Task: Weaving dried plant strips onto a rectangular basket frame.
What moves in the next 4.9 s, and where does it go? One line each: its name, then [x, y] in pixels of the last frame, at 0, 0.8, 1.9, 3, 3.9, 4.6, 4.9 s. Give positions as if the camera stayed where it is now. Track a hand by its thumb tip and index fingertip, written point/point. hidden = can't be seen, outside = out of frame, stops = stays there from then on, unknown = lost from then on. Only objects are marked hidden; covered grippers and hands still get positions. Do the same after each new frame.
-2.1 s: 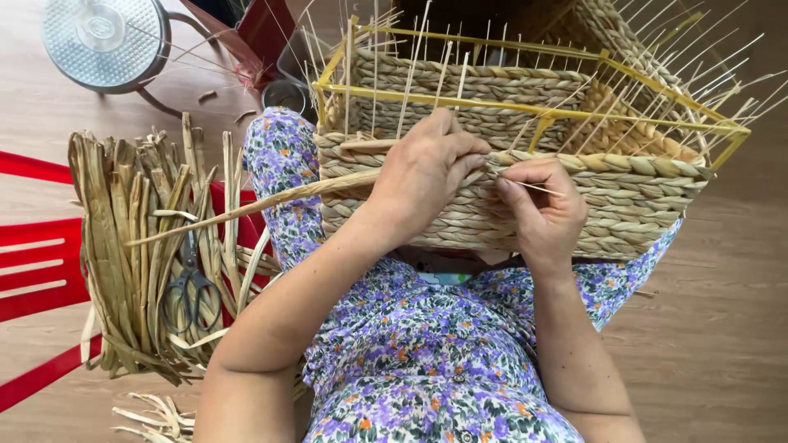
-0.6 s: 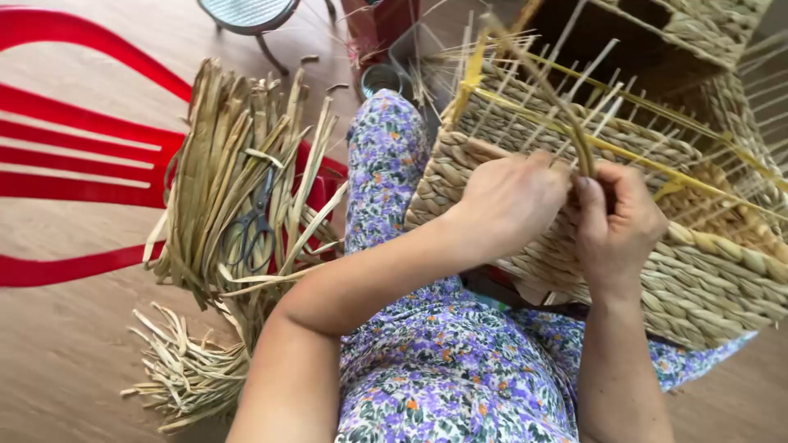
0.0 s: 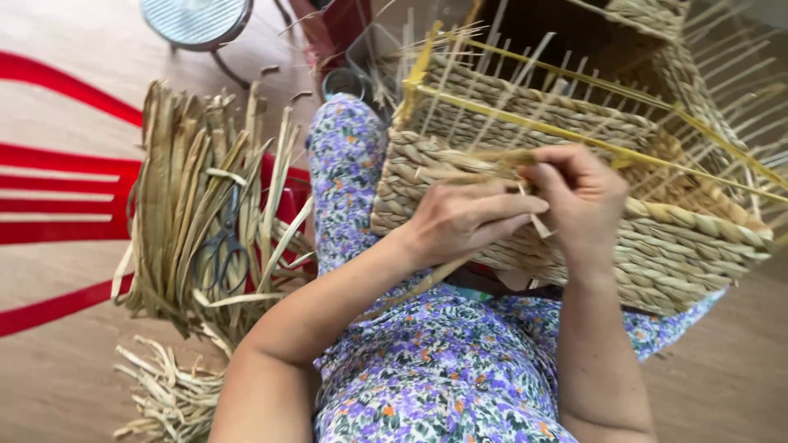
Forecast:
unfinished woven basket with yellow frame: [573, 185] [571, 173] [573, 177] [534, 171] [571, 192] [572, 183] [561, 184]
long tapered dried plant strip: [431, 277] [489, 208] [540, 86] [315, 125] [289, 216] [439, 194] [439, 194]
short dried plant strip: [480, 176] [420, 142] [472, 193] [415, 139] [518, 107] [413, 141] [394, 95]
left hand: [526, 220]/[536, 205] [455, 195]/[448, 149] [498, 155]/[504, 147] [490, 153]/[486, 140] [481, 158]/[476, 144] [428, 153]/[418, 144] [374, 159]/[372, 145]
right hand: [537, 161]/[535, 154] [587, 182]/[590, 163] [519, 152]/[520, 138] [544, 149]/[531, 159] [496, 158]/[495, 148] [531, 173]/[535, 148] [785, 241]/[787, 236]

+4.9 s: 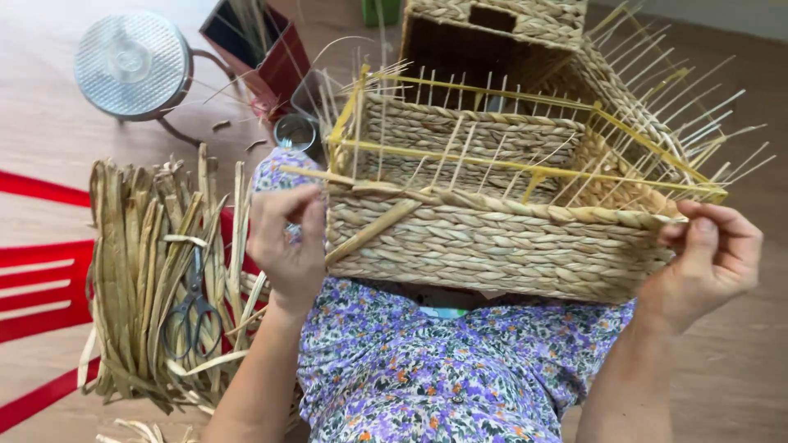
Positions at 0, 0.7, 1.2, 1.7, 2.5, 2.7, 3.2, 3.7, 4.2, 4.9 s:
unfinished woven basket with yellow frame: [505, 191] [499, 157] [480, 123] [474, 120] [532, 181] [541, 175] [506, 212] [497, 187] [518, 170] [532, 124]
finished woven basket with handle slot: [492, 37] outside outside outside outside stops
left hand: [317, 200]/[311, 187] [372, 185]/[362, 157] [371, 186]/[358, 153] [370, 181]/[357, 148] [374, 87]/[377, 71] [374, 76]/[374, 61] [443, 328]/[444, 322] [428, 266]/[434, 241] [431, 260]/[439, 238] [426, 256]/[433, 237]
right hand: [706, 216]/[706, 211] [481, 68]/[475, 34] [457, 34]/[478, 51] outside [585, 351]/[567, 323] [472, 330]/[465, 307] [443, 309]/[446, 301] [472, 182]/[490, 121] [483, 175]/[484, 137] [506, 78]/[507, 54]

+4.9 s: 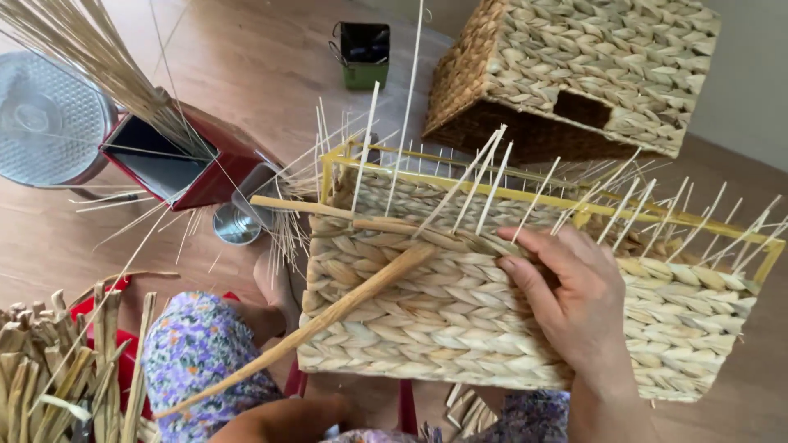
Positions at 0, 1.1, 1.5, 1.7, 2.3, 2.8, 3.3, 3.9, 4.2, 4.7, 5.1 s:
unfinished woven basket with yellow frame: [523, 289] [521, 343] [536, 384] [551, 378] [555, 348] [550, 353] [545, 350] [540, 345] [548, 336] [540, 375] [535, 365]
red plastic chair: [117, 351] [117, 351] [117, 351] [117, 351] [117, 351] [117, 351] outside outside outside hidden hidden
left hand: [390, 349]/[401, 324] [395, 371]/[392, 343] [349, 409]/[348, 380] [247, 428]/[257, 399] [227, 388]/[219, 369] [201, 353]/[197, 337] [216, 322]/[211, 312] [255, 231]/[250, 222] [225, 294]/[229, 286] [65, 319]/[51, 318] [70, 293]/[45, 298]
right hand: [502, 262]/[507, 231] [470, 396]/[476, 368] outside/[490, 442] outside/[519, 416] [518, 402]/[529, 380] [516, 412]/[528, 387] [511, 407]/[523, 383] [512, 402]/[524, 378] [528, 411]/[538, 393] outside outside

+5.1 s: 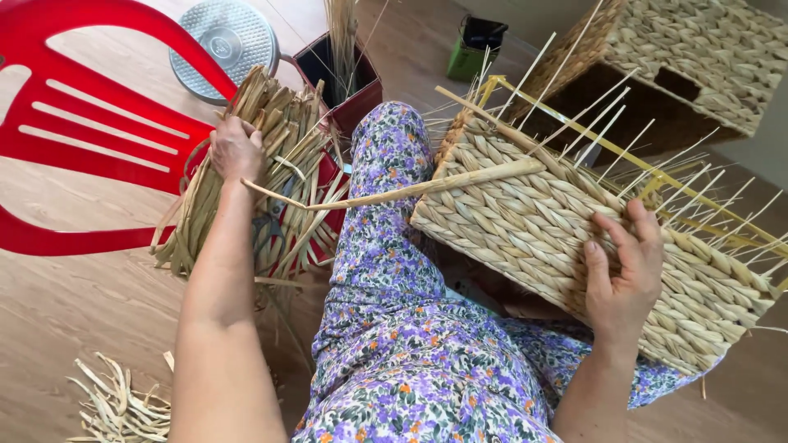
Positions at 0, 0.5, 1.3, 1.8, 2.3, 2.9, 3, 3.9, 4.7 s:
unfinished woven basket with yellow frame: [591, 228] [591, 233] [593, 232] [596, 232] [602, 243] [608, 242] [595, 243] [586, 251] [628, 245]
long tapered dried plant strip: [419, 190] [419, 190] [419, 190] [419, 190] [419, 190] [419, 190] [419, 190] [419, 190] [518, 201]
long bent golden dried plant strip: hidden hidden [261, 136] [254, 81] [282, 137] [326, 226] [324, 228] [303, 241] [365, 163]
left hand: [260, 135]/[247, 131] [193, 76]/[198, 66] [278, 116]/[266, 112] [244, 28]/[246, 30] outside [455, 174]/[463, 164] [441, 184]/[451, 172] [405, 204]/[415, 197] [524, 189]/[534, 174]
right hand: [589, 244]/[601, 221] [582, 241]/[595, 219] [590, 239]/[600, 223] [588, 241]/[601, 220] [607, 219]/[613, 199] [768, 318]/outside [725, 311]/[751, 305] [711, 351]/[732, 347] [540, 185]/[549, 177]

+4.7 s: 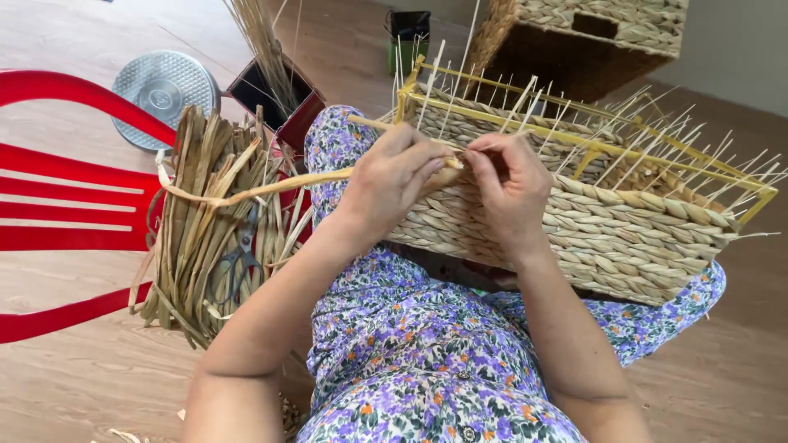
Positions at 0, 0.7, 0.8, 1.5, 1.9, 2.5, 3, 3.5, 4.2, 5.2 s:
unfinished woven basket with yellow frame: [560, 191] [553, 186] [551, 185] [554, 177] [552, 177] [554, 179] [551, 179] [551, 178] [545, 183] [540, 196]
long tapered dried plant strip: [433, 181] [434, 190] [442, 184] [288, 223] [274, 53] [377, 77] [296, 98] [272, 113] [304, 183] [280, 204]
long bent golden dried plant strip: [289, 185] [294, 154] [293, 161] [291, 176] [272, 185] [282, 201] [279, 199] [280, 137] [290, 83] [289, 173]
left hand: [445, 166]/[449, 149] [454, 167]/[456, 142] [458, 165]/[459, 140] [415, 168]/[438, 127] [444, 128]/[415, 119] [448, 157]/[445, 149] [418, 168]/[409, 128] [408, 139]/[405, 129] [410, 114]/[412, 103] [410, 179]/[411, 127]
right hand: [469, 156]/[474, 146] [464, 187]/[470, 182] [460, 185]/[466, 182] [486, 125]/[482, 126] [444, 138]/[448, 130] [450, 130]/[447, 122] [446, 129]/[444, 124] [423, 152]/[421, 123] [442, 123]/[435, 112] [442, 120]/[443, 110]

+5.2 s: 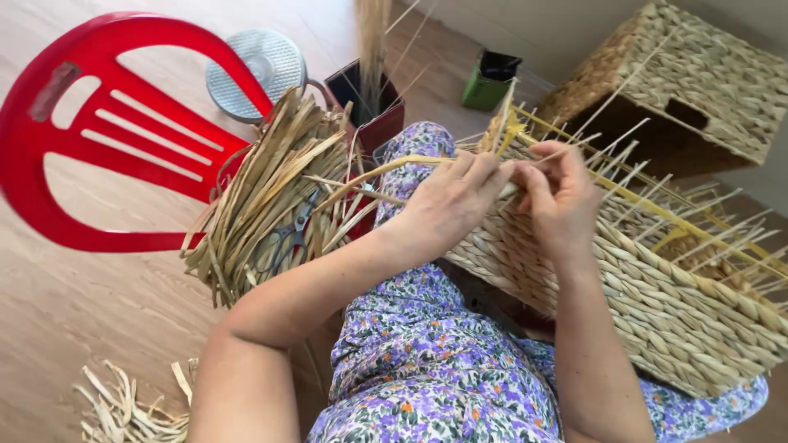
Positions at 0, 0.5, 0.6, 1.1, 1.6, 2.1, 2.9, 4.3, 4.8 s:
unfinished woven basket with yellow frame: [616, 258] [612, 267] [608, 262] [591, 246] [627, 265] [623, 248] [620, 247] [616, 243] [625, 243]
long tapered dried plant strip: [376, 196] [420, 97] [438, 58] [452, 223] [476, 190] [476, 190] [380, 126] [403, 78] [370, 117]
long bent golden dried plant strip: [382, 170] [357, 190] [372, 192] [547, 53] [619, 78] [614, 146] [419, 225] hidden [404, 154]
left hand: [488, 207]/[510, 160] [517, 154]/[499, 139] [524, 176]/[506, 157] [513, 158]/[516, 146] [518, 147]/[525, 139] [486, 135]/[488, 127] [331, 107]/[352, 101] [476, 177]/[485, 148] [479, 156]/[467, 152]
right hand: [534, 161]/[538, 152] [514, 165]/[517, 155] [520, 160]/[525, 154] [528, 188]/[528, 164] [521, 189]/[522, 164] [592, 244]/[578, 232] [591, 224]/[594, 210] [506, 162]/[504, 152] [488, 148]/[502, 148]

